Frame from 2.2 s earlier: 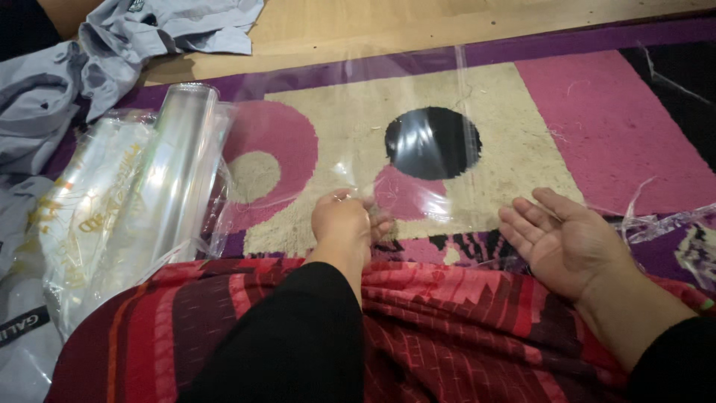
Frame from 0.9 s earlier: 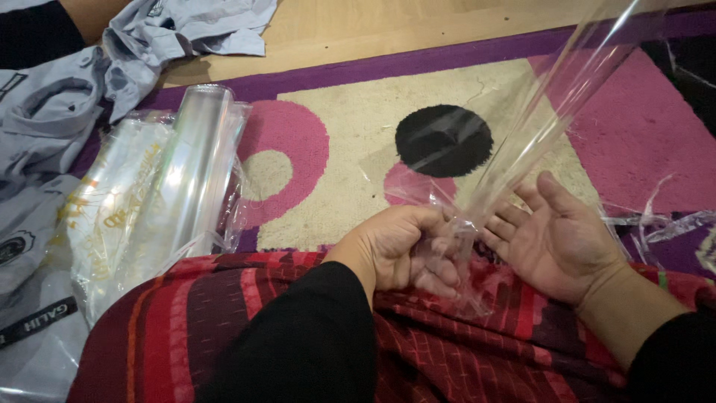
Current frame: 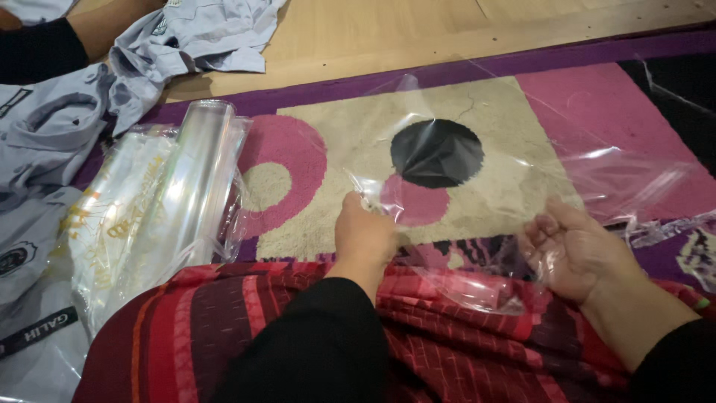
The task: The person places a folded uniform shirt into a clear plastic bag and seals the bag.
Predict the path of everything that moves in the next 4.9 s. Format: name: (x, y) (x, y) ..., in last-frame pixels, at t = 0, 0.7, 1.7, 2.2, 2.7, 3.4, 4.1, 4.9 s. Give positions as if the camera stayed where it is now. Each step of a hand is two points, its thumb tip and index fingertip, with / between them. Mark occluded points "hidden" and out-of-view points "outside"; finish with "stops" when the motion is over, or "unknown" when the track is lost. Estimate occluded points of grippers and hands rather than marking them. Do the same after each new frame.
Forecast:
clear plastic bag: (492, 185) (503, 189) (499, 109) (349, 166) (416, 171) (432, 168) (452, 169) (349, 110)
left hand: (384, 229)/(368, 198) (387, 213)/(344, 189) (408, 148)/(427, 155) (303, 253)/(314, 253) (318, 242)/(318, 240) (322, 237)/(319, 220) (338, 240)/(343, 249) (202, 206)/(188, 194)
right hand: (546, 196)/(557, 220) (655, 191)/(591, 200) (584, 111)/(544, 75) (461, 196)/(462, 156) (489, 213)/(495, 186) (480, 226)/(498, 188) (474, 237)/(492, 196) (273, 205)/(279, 160)

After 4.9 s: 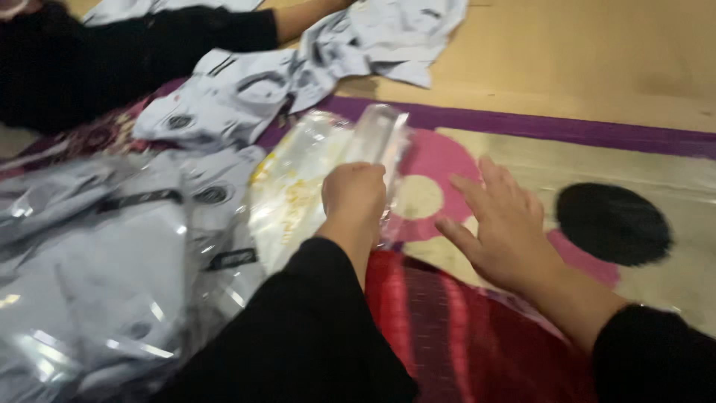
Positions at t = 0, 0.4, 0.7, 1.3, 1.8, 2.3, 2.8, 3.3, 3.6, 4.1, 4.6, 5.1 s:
folded light blue uniform shirt: (224, 98) (224, 98) (224, 98) (224, 98) (224, 98) (253, 123) (274, 115) (272, 107) (246, 133) (310, 166) (349, 181) (350, 183)
left hand: (369, 200)/(364, 187) (273, 155)/(275, 153) (252, 148)/(249, 138) (274, 146)/(255, 153) (272, 127)/(249, 134) (266, 163)/(273, 161) (282, 177)/(287, 157) (267, 118)/(270, 118) (292, 148)/(301, 155) (253, 212)/(272, 215) (272, 220)/(280, 237) (311, 233)/(309, 247)
right hand: (440, 222)/(450, 180) (313, 170)/(323, 134) (271, 166)/(279, 131) (288, 185)/(299, 152) (288, 182)/(302, 155) (285, 170)/(304, 163) (287, 169)/(303, 162) (289, 154)/(300, 157) (337, 88)/(330, 118) (395, 167)/(390, 157) (464, 162)/(466, 155) (454, 160)/(453, 157)

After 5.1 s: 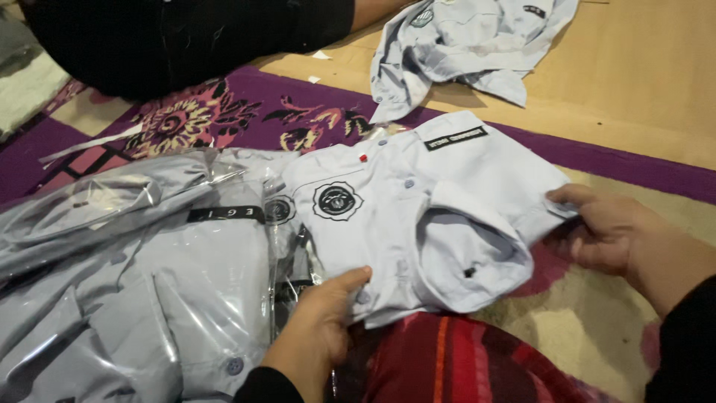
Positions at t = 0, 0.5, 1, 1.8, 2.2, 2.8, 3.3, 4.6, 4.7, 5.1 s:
folded light blue uniform shirt: (420, 213) (642, 216) outside outside outside outside outside outside outside outside
left hand: (375, 268)/(371, 283) (478, 237)/(468, 211) (645, 313)/(599, 296) (601, 310)/(583, 315) (633, 327)/(583, 313) (704, 337)/(680, 320) outside outside outside outside
right hand: (545, 199)/(543, 196) outside/(711, 195) outside outside outside outside outside outside outside outside

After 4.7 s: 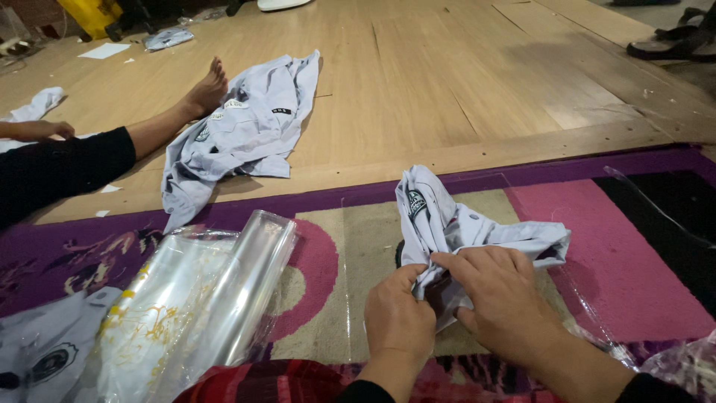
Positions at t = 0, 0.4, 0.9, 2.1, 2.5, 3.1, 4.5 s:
clear plastic bag: (453, 269) (453, 269) (453, 269) (410, 253) (408, 237) (399, 246) (566, 200)
folded light blue uniform shirt: (459, 241) (460, 244) (493, 274) (610, 321) (620, 314) (557, 297) (541, 302)
left hand: (411, 302)/(431, 269) (411, 302)/(432, 276) (407, 314)/(441, 301) (436, 296)/(433, 285) (407, 250)/(413, 259) (405, 260)/(420, 250) (479, 196)/(466, 190)
right hand: (460, 315)/(435, 258) (460, 317)/(432, 262) (472, 356)/(451, 295) (587, 305)/(601, 295) (600, 298)/(617, 293) (541, 275)/(548, 260) (553, 227)/(536, 242)

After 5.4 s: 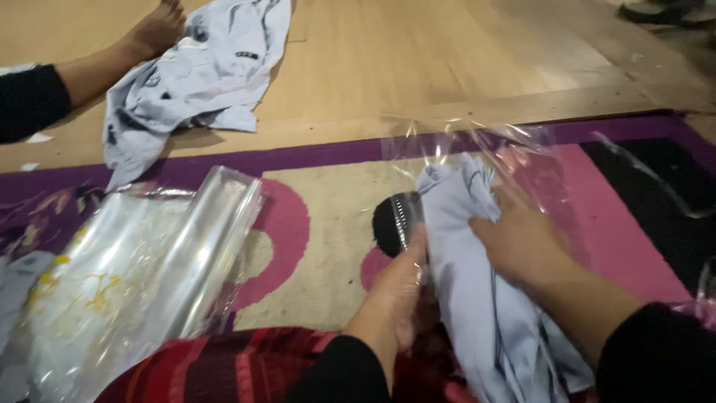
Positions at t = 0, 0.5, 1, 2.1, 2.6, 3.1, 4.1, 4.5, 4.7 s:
clear plastic bag: (475, 185) (479, 194) (470, 196) (466, 193) (478, 202) (484, 202) stops
folded light blue uniform shirt: (492, 274) (476, 271) (493, 272) (487, 274) (483, 275) (478, 273) (468, 258) (482, 279) (483, 293)
left hand: (415, 232)/(438, 265) (404, 272)/(421, 263) (383, 262)/(387, 255) (381, 246)/(376, 261) (389, 266)/(393, 306) (438, 276)/(439, 270) (459, 318)/(455, 284) (402, 212)/(366, 200) (434, 246)/(423, 249)
right hand: (476, 219)/(493, 191) (492, 244)/(506, 205) (478, 285)/(484, 233) (482, 341)/(481, 276) (548, 279)/(592, 278) (523, 292)/(531, 284) (504, 294)/(440, 266) (501, 304)/(463, 308) (482, 316)/(461, 303)

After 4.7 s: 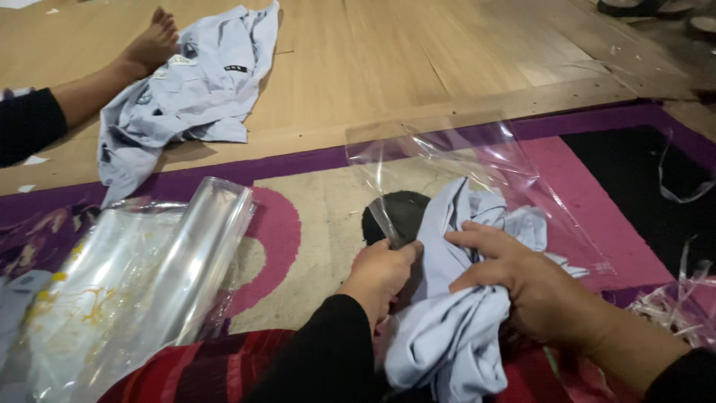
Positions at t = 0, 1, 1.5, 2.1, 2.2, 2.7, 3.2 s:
clear plastic bag: (464, 196) (419, 203) (389, 216) (379, 206) (384, 203) (447, 199) (472, 219)
folded light blue uniform shirt: (470, 285) (446, 320) (493, 272) (479, 284) (492, 261) (528, 256) (503, 293)
left hand: (420, 242)/(411, 246) (336, 278)/(335, 269) (335, 267)/(329, 217) (352, 206)/(354, 227) (372, 206)/(370, 228) (431, 170)/(443, 172) (402, 231)/(356, 228)
right hand: (470, 307)/(449, 296) (447, 335)/(457, 330) (481, 265)/(499, 253) (481, 283)/(487, 270) (482, 259)/(501, 247) (484, 226)/(501, 234) (495, 250)/(484, 258)

